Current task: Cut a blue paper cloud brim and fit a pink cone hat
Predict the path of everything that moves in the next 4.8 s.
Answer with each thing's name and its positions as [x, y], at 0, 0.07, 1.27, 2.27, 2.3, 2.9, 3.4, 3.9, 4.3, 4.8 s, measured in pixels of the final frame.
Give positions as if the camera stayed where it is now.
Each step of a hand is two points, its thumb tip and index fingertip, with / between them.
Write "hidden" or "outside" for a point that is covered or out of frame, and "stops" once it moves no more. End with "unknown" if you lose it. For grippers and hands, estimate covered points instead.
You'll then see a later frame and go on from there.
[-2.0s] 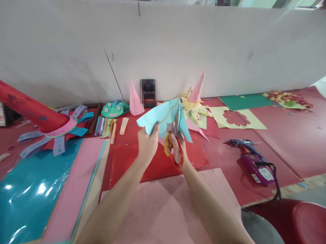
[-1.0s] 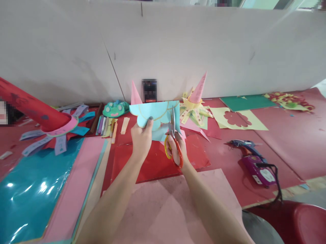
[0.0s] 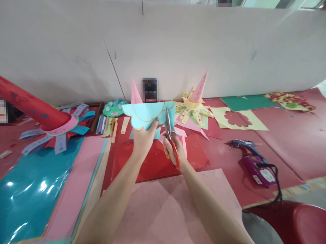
light blue paper cloud: [148, 114] [149, 114] [155, 115] [154, 108] [154, 108] [153, 108] [152, 109] [150, 110] [161, 119] [158, 124]
light blue scalloped paper offcut: [157, 134] [157, 134] [134, 135] hidden hidden hidden hidden hidden [154, 150] [148, 145]
left hand: [158, 118]/[158, 118] [158, 119]/[158, 118] [161, 122]/[159, 120] [157, 120]/[153, 123] [157, 119]/[153, 123] [156, 119]/[154, 121] [156, 119]/[154, 120] [150, 115]/[150, 123] [167, 123]/[165, 124] [147, 115]/[149, 112]

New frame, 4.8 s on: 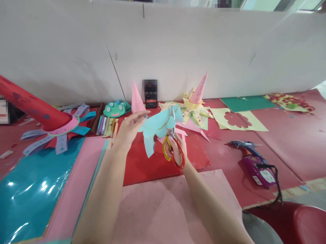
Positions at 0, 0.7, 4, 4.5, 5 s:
red and yellow handled scissors: [172, 138] [173, 151] hidden hidden hidden
light blue paper cloud: [158, 124] [157, 137] [171, 141] [170, 142] [168, 142]
light blue scalloped paper offcut: [149, 146] [148, 156] [155, 154] [154, 153] [153, 151]
left hand: [147, 116]/[149, 113] [156, 123]/[156, 126] [163, 128]/[159, 136] stops
right hand: [169, 136]/[168, 140] [164, 143]/[165, 147] unknown

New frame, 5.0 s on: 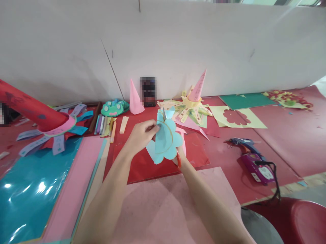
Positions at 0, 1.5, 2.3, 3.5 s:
red and yellow handled scissors: hidden [173, 154] [175, 148] [170, 145]
light blue paper cloud: [166, 140] [156, 142] [157, 143] [150, 147]
light blue scalloped paper offcut: [151, 150] [169, 119] stops
left hand: [160, 126]/[156, 134] [154, 122]/[155, 125] [155, 123]/[155, 127] [152, 126]/[152, 128]

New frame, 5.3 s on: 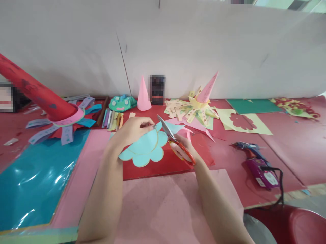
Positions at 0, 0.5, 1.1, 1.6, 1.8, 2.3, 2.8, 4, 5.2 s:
red and yellow handled scissors: hidden [188, 133] [214, 130] [229, 127] [204, 127] [181, 133] [187, 128] hidden [212, 142]
light blue paper cloud: [147, 146] [153, 142] [163, 137] [168, 116] [167, 110] [144, 84] [151, 80] [146, 144] [143, 143]
light blue scalloped paper offcut: [175, 127] [171, 130] [165, 135] stops
left hand: [155, 126]/[154, 130] [155, 122]/[155, 124] [163, 121]/[163, 123] [155, 113]/[153, 112] [154, 110]/[150, 110] [128, 98]/[126, 96] [134, 94]/[133, 94] [162, 152]/[163, 140] [159, 152]/[159, 143]

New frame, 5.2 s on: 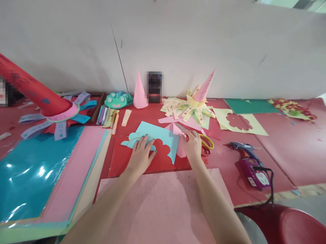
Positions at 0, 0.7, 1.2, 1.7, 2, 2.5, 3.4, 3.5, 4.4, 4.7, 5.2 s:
folded pink paper scrap: [178, 136] [173, 130] [170, 130] [179, 125] [179, 123] [172, 133] [205, 115] [201, 116] [161, 129] [164, 129] [162, 127]
left hand: [153, 150]/[154, 141] [153, 150]/[154, 141] [153, 150]/[154, 141] [153, 150]/[154, 141] [153, 150]/[154, 141] [153, 150]/[154, 141] [154, 149]/[154, 140] [156, 148]/[156, 139] [159, 144]/[159, 147] [158, 145]/[159, 148] [151, 138]/[150, 139]
right hand: [183, 134]/[181, 132] [176, 144]/[171, 133] [171, 141]/[165, 136] [190, 135]/[186, 132] [178, 135]/[178, 129] [176, 135]/[173, 132] [203, 127]/[196, 121] unknown

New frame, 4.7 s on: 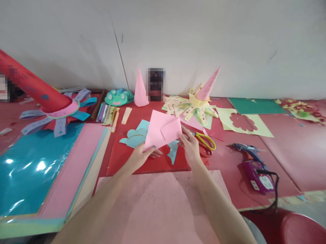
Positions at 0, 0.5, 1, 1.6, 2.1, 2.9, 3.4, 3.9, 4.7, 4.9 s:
red and yellow handled scissors: [199, 139] [199, 139] [199, 139] [199, 139] [199, 139] [199, 139] [202, 140] [184, 140] [181, 143] [181, 144]
light blue scalloped paper offcut: [173, 150] [173, 150] [173, 150] [173, 150] [173, 150] [173, 150] [173, 150] [155, 131] stops
folded pink paper scrap: [162, 129] [160, 127] [162, 127] [217, 124] [215, 135] stops
left hand: [158, 145]/[158, 147] [150, 137]/[149, 138] [151, 138]/[150, 138] [148, 136]/[149, 135] [145, 135]/[149, 136] [147, 136]/[151, 137] [148, 136]/[151, 137] [156, 140]/[156, 142] [155, 141]/[155, 146] [154, 142]/[155, 146]
right hand: [179, 132]/[180, 127] [174, 134]/[176, 136] [173, 136]/[172, 137] [213, 131]/[214, 131] [191, 129]/[189, 125] [188, 133]/[178, 125] [186, 131]/[181, 122] [169, 143]/[162, 139] [169, 144]/[158, 138] [168, 145]/[158, 138]

